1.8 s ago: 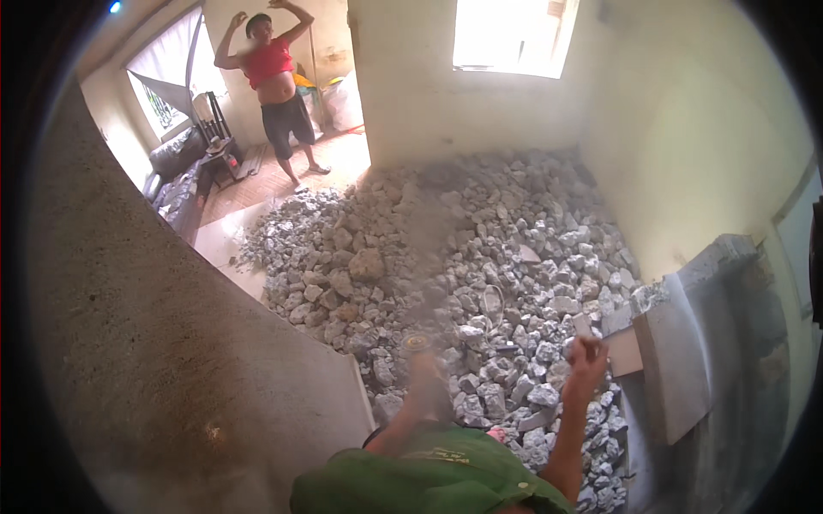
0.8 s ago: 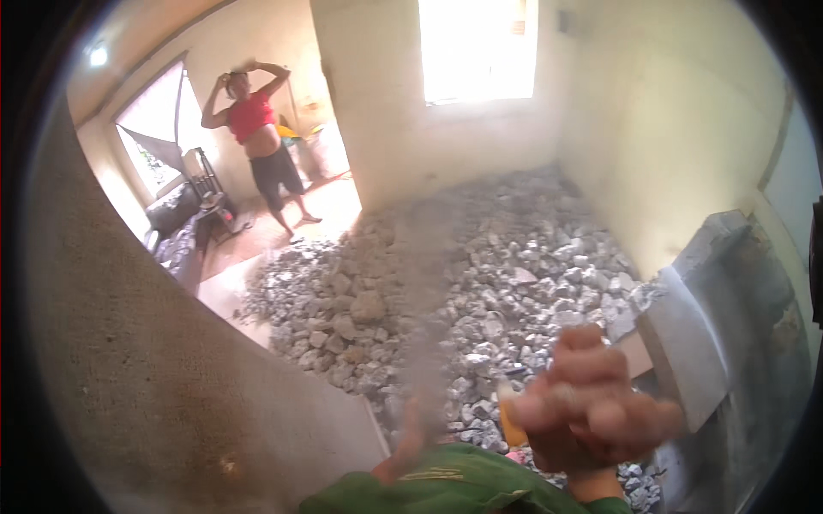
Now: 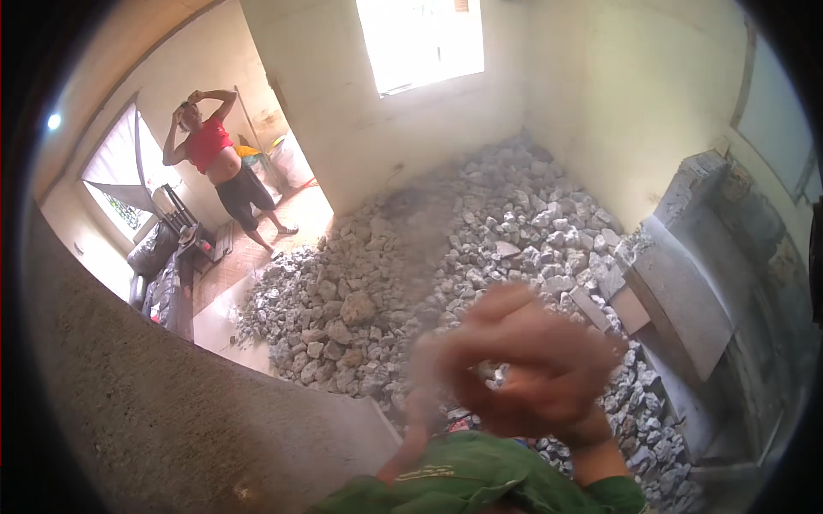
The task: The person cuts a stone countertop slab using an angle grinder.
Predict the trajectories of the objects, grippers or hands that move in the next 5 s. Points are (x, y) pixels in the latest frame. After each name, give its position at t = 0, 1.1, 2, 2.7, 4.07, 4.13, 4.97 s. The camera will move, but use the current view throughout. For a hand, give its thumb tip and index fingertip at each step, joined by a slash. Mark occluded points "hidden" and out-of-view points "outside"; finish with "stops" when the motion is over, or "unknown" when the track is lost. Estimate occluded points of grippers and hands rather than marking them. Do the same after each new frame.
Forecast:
cigarette with orange filter: hidden (504, 379) hidden (476, 265) (458, 396) (452, 455) (596, 499)
right hand: (442, 360)/(438, 300) (520, 345)/(593, 289) (524, 183)/(549, 99) (483, 266)/(489, 210) (463, 376)/(503, 343) (454, 425)/(519, 412) outside/(688, 473)

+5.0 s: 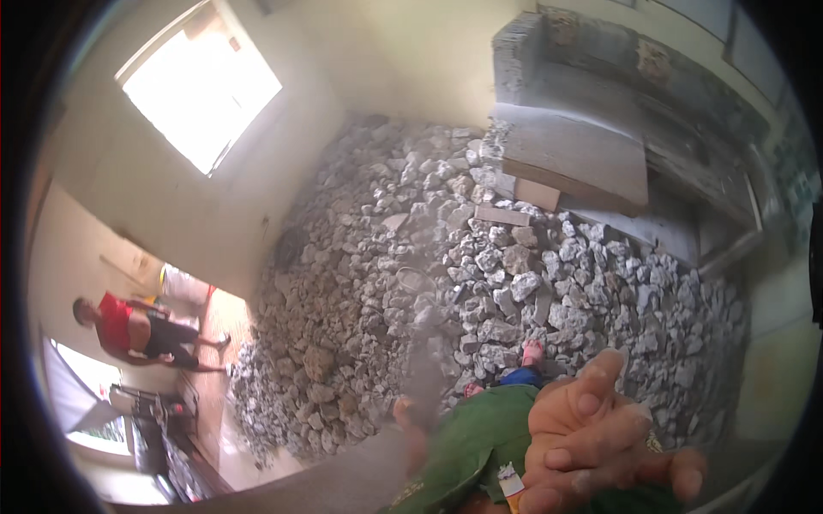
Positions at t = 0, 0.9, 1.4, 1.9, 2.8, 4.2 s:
cigarette with orange filter: (512, 488) (525, 486) (543, 484) (535, 484) hidden hidden
left hand: (463, 386)/(456, 346) (647, 453)/(653, 396) (654, 448)/(703, 370) (442, 385)/(446, 357) (407, 396)/(409, 393) (402, 387)/(405, 381)
right hand: (632, 484)/(644, 400) outside/(592, 422) (657, 503)/(665, 484) outside (549, 386)/(549, 387) (502, 374)/(512, 370)

